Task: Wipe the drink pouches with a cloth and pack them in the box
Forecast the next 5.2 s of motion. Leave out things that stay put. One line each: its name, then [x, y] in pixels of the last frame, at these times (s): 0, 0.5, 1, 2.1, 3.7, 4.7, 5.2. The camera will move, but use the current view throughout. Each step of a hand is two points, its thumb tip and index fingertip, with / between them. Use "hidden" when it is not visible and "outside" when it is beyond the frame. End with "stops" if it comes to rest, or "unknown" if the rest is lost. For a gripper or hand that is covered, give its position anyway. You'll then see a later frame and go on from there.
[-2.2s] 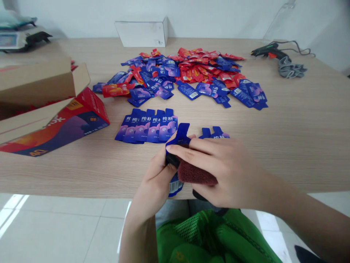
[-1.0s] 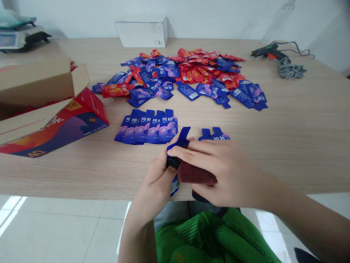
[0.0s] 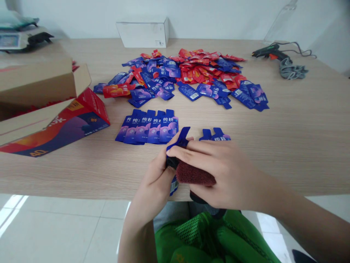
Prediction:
maroon and gray cloth: [194, 175] [195, 173] [196, 174] [193, 175] [190, 170] [178, 209] [177, 170]
blue drink pouch: [176, 158] [176, 157] [176, 157] [173, 156] [175, 162] [152, 150] [155, 145]
left hand: [179, 160]/[184, 137] [177, 160]/[183, 140] [178, 160]/[185, 139] [174, 159]/[178, 135] [177, 161]/[178, 144] [145, 132]/[151, 116] [145, 129]/[158, 114]
right hand: [189, 175]/[166, 154] [190, 176]/[165, 151] [188, 175]/[166, 154] [183, 175]/[163, 154] [180, 167]/[165, 154] [170, 214]/[154, 195] [171, 171]/[159, 159]

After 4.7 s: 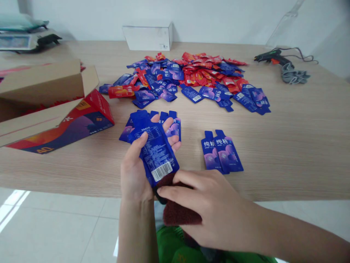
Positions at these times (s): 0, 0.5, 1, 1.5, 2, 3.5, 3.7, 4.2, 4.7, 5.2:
maroon and gray cloth: [179, 209] [179, 170] [267, 91] [248, 93] [256, 98] [256, 98] [256, 98] [256, 98] [252, 101] [272, 85]
blue drink pouch: [155, 150] [158, 146] [172, 147] [211, 144] [246, 150] [239, 150] stops
blue drink pouch: [209, 93] [209, 93] [209, 93] [209, 93] [209, 93] [209, 93] [211, 89] [241, 133] [220, 141] [215, 139]
left hand: [150, 131]/[156, 116] [151, 129]/[163, 115] [158, 135]/[170, 116] [215, 141]/[199, 124] [229, 151]/[240, 139] [244, 171]/[248, 161] [244, 169]/[249, 161] [223, 118]/[248, 132] [230, 141]/[226, 141] [225, 139]/[219, 135]
right hand: [173, 212]/[158, 193] [174, 170]/[163, 158] [261, 68]/[261, 59] [243, 92]/[248, 79] [243, 147]/[236, 140] [211, 99]/[209, 94] [212, 95]/[211, 90] [244, 122]/[233, 126] [248, 87]/[251, 76] [269, 72]/[266, 60]

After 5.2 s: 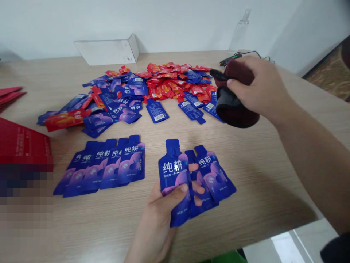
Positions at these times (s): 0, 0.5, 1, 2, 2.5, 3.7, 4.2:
maroon and gray cloth: [236, 96] [200, 175] [161, 214] [167, 244] [141, 249] [180, 242] [184, 190]
blue drink pouch: [176, 183] [160, 217] outside [88, 232] [78, 209] hidden hidden
left hand: [189, 182]/[187, 166] [180, 209]/[182, 198] [165, 247]/[164, 207] [68, 197]/[119, 175] [48, 195]/[100, 162] [77, 253]/[69, 223] [63, 257]/[74, 199]
right hand: [228, 85]/[222, 72] [185, 163]/[169, 166] unknown

